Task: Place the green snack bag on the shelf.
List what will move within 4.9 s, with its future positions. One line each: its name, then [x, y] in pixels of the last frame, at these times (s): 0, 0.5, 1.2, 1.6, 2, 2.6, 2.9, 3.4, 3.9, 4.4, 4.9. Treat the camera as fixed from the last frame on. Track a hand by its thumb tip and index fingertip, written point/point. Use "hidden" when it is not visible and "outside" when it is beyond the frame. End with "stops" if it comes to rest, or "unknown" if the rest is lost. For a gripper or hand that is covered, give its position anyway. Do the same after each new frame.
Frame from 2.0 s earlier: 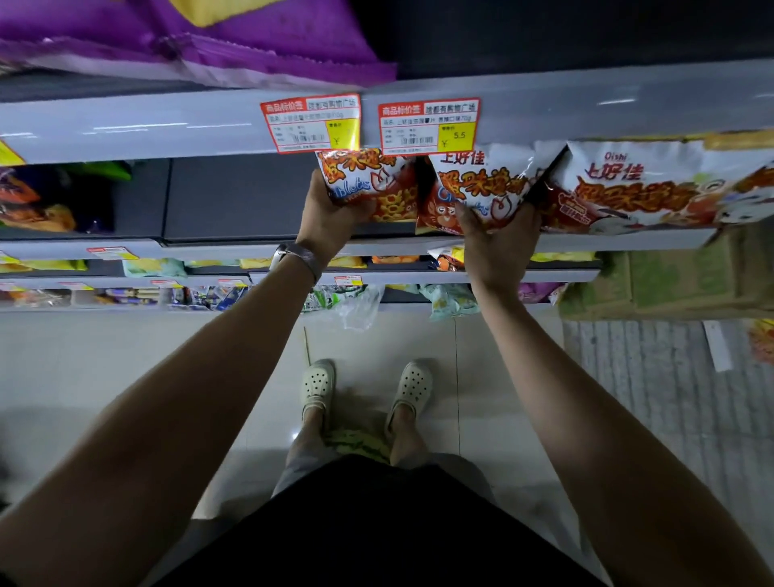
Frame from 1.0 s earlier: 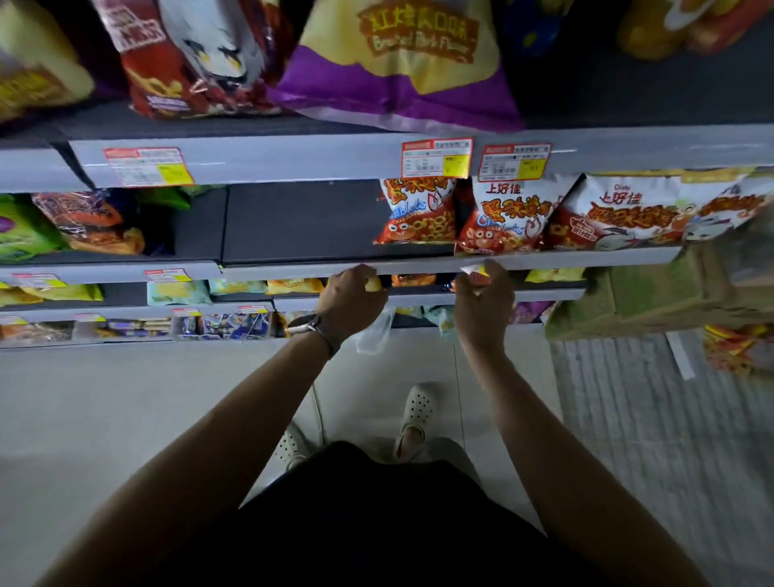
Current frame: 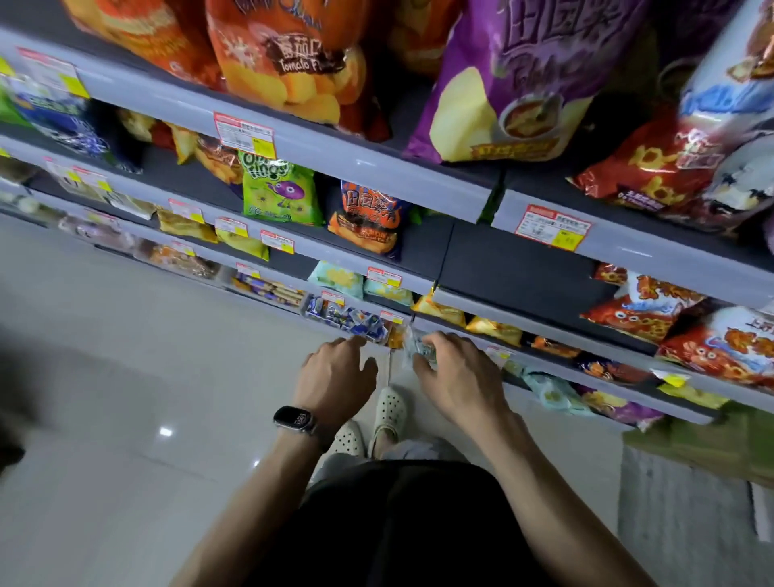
green onion rings bag: [279, 188] [279, 188] [288, 184] [285, 183] [255, 176] [173, 172] [168, 179] [239, 211] [359, 219] [386, 219] [383, 220]
orange and navy chip bag: [368, 218] [368, 218] [368, 212] [376, 215] [372, 213] [287, 183] [281, 183] stops
left hand: [372, 354]/[365, 336] [309, 303]/[302, 290] [264, 202]/[247, 180] [276, 184]/[259, 187] [243, 193]/[229, 200] [169, 200]/[156, 209] [164, 207]/[148, 217] [222, 234]/[214, 227] [341, 235]/[328, 236] [361, 248]/[360, 232] [324, 266]/[332, 235]
right hand: [417, 349]/[425, 335] [362, 284]/[372, 279] [352, 228]/[391, 231] [366, 238]/[382, 241] [365, 237]/[379, 238] [287, 208]/[312, 204] [281, 203]/[307, 199] [295, 256]/[315, 240] [368, 254]/[368, 264] [400, 240]/[408, 242] [403, 256]/[423, 250]

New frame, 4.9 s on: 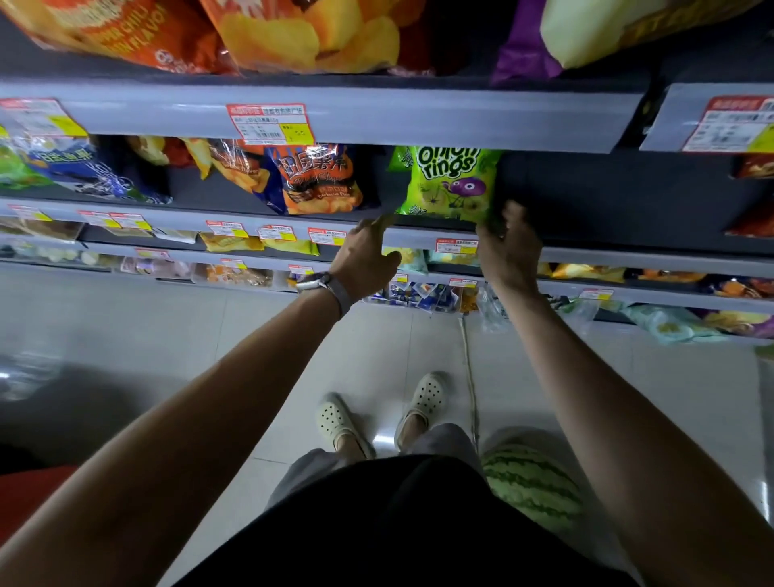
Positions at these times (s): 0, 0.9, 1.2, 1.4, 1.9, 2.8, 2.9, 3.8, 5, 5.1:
green onion rings bag: [17, 167] [17, 167] [17, 167] [17, 167] [17, 167] [3, 150] [5, 150] outside [11, 165] [33, 164]
blue and white snack bag: [82, 169] [82, 169] [82, 169] [82, 169] [82, 169] [100, 159] [105, 159] outside stops
left hand: [393, 255]/[391, 215] [124, 407]/[141, 379] [51, 409]/[67, 385] [46, 377]/[64, 357] [4, 292]/[20, 282] outside outside outside outside [11, 188]/[10, 196]
right hand: [481, 219]/[502, 204] [166, 389]/[201, 363] [79, 412]/[115, 382] [63, 380]/[101, 352] [41, 266]/[68, 258] [104, 187]/[136, 157] [114, 185]/[135, 166] [34, 172]/[15, 174] [31, 208]/[51, 205] [45, 205]/[68, 199]

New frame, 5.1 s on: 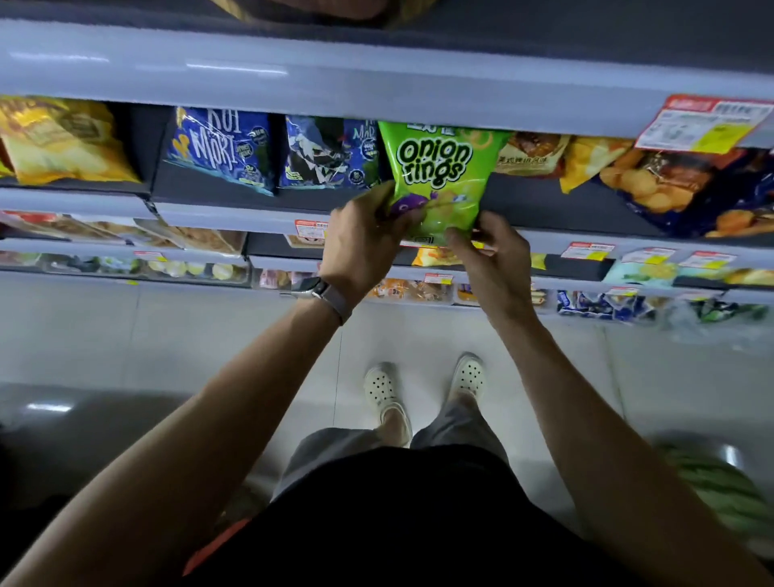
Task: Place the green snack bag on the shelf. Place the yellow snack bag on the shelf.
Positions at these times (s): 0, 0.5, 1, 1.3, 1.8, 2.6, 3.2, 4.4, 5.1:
green onion rings bag: [439, 177] [505, 181] [505, 184] [498, 192] stops
yellow Oishi potato chips bag: [63, 140] [63, 140] [63, 140] [63, 140] [63, 140] [63, 140] [63, 140] [63, 140] [29, 132]
left hand: [417, 209]/[394, 218] [467, 222]/[461, 198] [462, 227]/[456, 189] [450, 251]/[453, 221] [432, 344]/[429, 313] [327, 478]/[302, 438] [36, 579]/[48, 525] outside outside
right hand: [449, 231]/[455, 221] [521, 207]/[525, 206] [526, 220]/[531, 213] [537, 256]/[546, 242] [490, 356]/[491, 327] [353, 479]/[348, 428] [14, 535]/[53, 475] outside outside/[128, 118]

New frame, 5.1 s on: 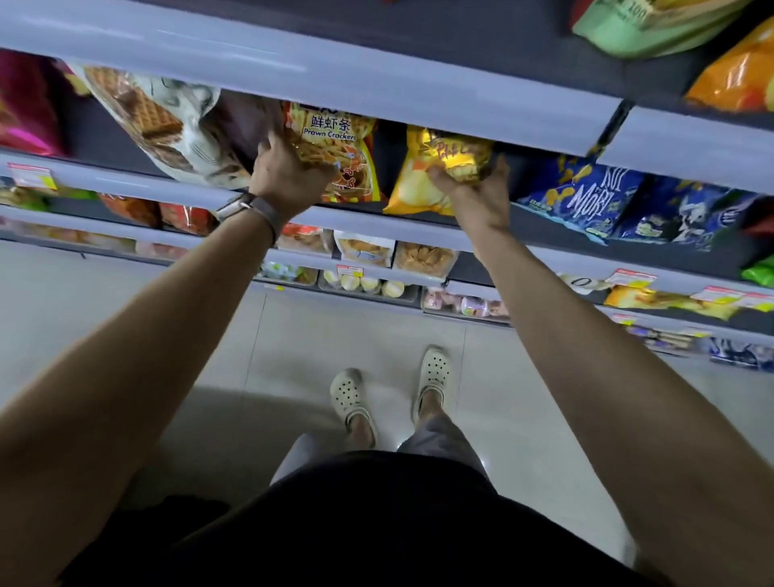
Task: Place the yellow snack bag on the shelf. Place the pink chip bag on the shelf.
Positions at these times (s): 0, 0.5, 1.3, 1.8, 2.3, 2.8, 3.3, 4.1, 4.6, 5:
yellow and red prawn crackers bag: [333, 151] [337, 151] [265, 234] [323, 218] [438, 169] [435, 176] stops
yellow Oishi potato chips bag: [438, 171] [437, 174] [331, 141] [322, 153] stops
left hand: [337, 167]/[289, 140] [345, 158]/[303, 145] [273, 272]/[234, 243] [319, 252]/[284, 225] [438, 184]/[403, 153] [415, 208]/[395, 185] [383, 252]/[371, 224] [252, 350]/[242, 320] [199, 399]/[183, 374] outside
right hand: [428, 163]/[485, 160] [431, 192]/[457, 184] [325, 196]/[371, 152] [386, 197]/[401, 183] [444, 208]/[474, 182] [444, 214]/[467, 190] [456, 250]/[481, 221] [305, 335]/[309, 305] [244, 402]/[241, 362] [23, 376]/[49, 345]

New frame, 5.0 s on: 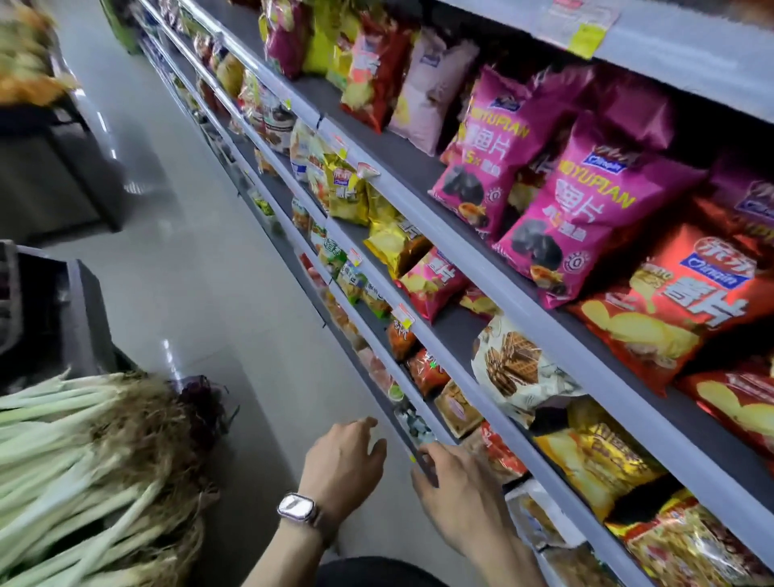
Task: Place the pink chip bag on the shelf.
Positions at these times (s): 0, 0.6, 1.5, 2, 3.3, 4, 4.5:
pink Lay's chip bag: [285, 34] [285, 34] [285, 34] [285, 34] [285, 34] [272, 19] outside
yellow Lay's chip bag: [343, 51] [343, 51] [343, 51] [343, 51] [353, 52] [351, 65] [315, 55]
left hand: [382, 434]/[376, 412] [290, 362]/[286, 356] [246, 220]/[241, 221] [218, 132]/[221, 133] [272, 44]/[285, 32] [261, 33]/[267, 17] [225, 15]/[230, 1]
right hand: [411, 463]/[416, 448] [313, 345]/[318, 340] [272, 212]/[276, 214] [234, 118]/[241, 121] [313, 50]/[347, 52] [307, 55]/[332, 56] [269, 42]/[289, 33]

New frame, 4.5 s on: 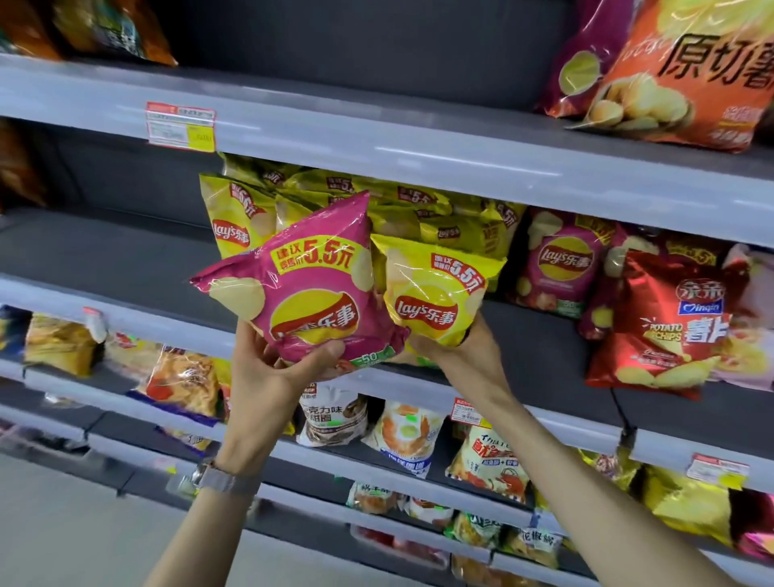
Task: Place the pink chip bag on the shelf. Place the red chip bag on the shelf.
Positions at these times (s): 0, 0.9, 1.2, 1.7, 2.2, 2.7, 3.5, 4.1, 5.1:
pink Lay's chip bag: [310, 297] [558, 300] [547, 290] [554, 283] stops
yellow Lay's chip bag: [429, 300] [369, 308] stops
left hand: [339, 353]/[295, 304] [558, 337]/[528, 299] [546, 312]/[519, 289] [554, 297]/[521, 271] [531, 333]/[501, 285] [542, 392]/[534, 365] [701, 365]/[607, 306] [705, 358]/[639, 316] [702, 364]/[644, 324]
right hand: [409, 339]/[436, 304] [582, 371]/[594, 341] [552, 358]/[579, 325] [541, 355]/[569, 320] [547, 357]/[566, 323] [604, 397]/[606, 379] outside outside outside

